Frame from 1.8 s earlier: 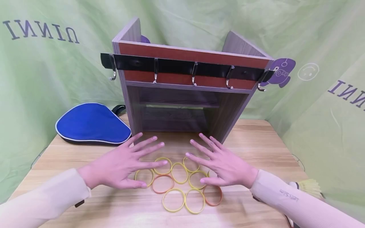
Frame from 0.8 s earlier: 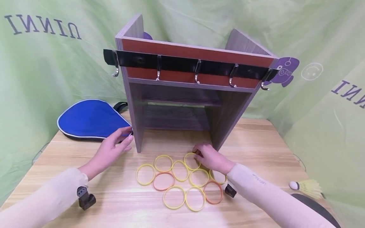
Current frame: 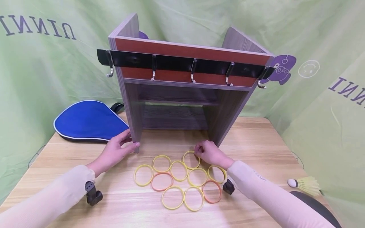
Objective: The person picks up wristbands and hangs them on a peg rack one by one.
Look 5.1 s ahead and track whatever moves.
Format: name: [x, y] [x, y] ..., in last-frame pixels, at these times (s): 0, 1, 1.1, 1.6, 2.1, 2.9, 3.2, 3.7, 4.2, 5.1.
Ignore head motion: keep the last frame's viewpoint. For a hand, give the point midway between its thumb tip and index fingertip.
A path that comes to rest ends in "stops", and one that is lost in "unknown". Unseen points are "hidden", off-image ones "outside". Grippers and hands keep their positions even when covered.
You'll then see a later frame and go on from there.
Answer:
yellow wristband: [191, 160] [183, 149] [181, 148] [155, 140] [118, 102] [114, 88] stops
right hand: [196, 154] [191, 148] [189, 147] [166, 140] [133, 109] [127, 100] [126, 101] [139, 119] [162, 147] [165, 156]

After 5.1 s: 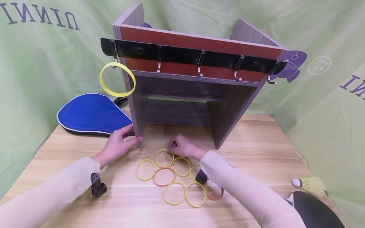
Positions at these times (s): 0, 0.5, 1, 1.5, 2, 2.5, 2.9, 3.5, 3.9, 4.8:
yellow wristband: [164, 158] [164, 154] [161, 150] [155, 134] [151, 111] [158, 86] stops
right hand: [168, 152] [168, 149] [169, 147] [167, 134] [165, 116] [169, 97] [170, 94] [170, 100] [170, 122] [180, 157]

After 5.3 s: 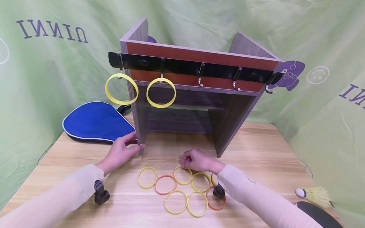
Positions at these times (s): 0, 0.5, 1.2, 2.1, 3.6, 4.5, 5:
yellow wristband: [183, 175] [184, 172] [183, 170] [184, 141] [202, 95] [199, 96] [199, 96]
right hand: [183, 168] [184, 166] [189, 166] [193, 142] [210, 101] [200, 122] [196, 164]

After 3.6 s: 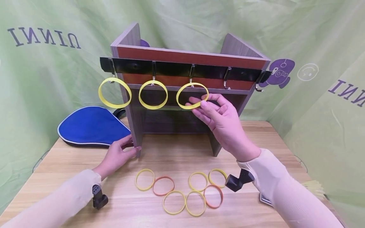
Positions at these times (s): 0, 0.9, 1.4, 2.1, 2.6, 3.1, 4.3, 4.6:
yellow wristband: [198, 182] [198, 182] [198, 182] [198, 182] [197, 177] [194, 169] [204, 140] [210, 130]
right hand: [202, 102] [194, 122] [192, 164] [197, 175] [199, 170] [201, 167] [214, 144] [221, 134]

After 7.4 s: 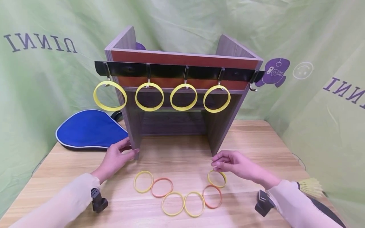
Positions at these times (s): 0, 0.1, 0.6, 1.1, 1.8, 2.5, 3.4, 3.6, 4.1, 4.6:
yellow wristband: [217, 179] [217, 179] [217, 179] [217, 179] [218, 178] [220, 158] [241, 122] [248, 113] [253, 97] [247, 101]
right hand: [215, 165] [216, 168] [219, 170] [219, 173] [221, 173] [230, 158] [253, 125] [261, 114] [266, 102] [259, 106]

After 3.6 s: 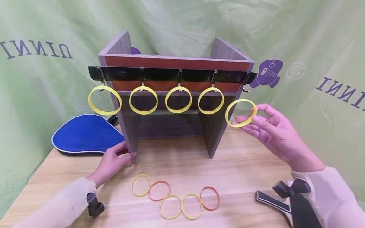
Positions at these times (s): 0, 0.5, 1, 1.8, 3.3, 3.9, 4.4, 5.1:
yellow wristband: [241, 113] [246, 98] [241, 102] stops
yellow wristband: [141, 186] [141, 186] [141, 186] [141, 186] [141, 185] [140, 183] [138, 180] [132, 163]
right hand: [254, 115] [259, 103] [252, 107] [233, 125] [142, 178] [141, 175] [141, 174] [140, 155]

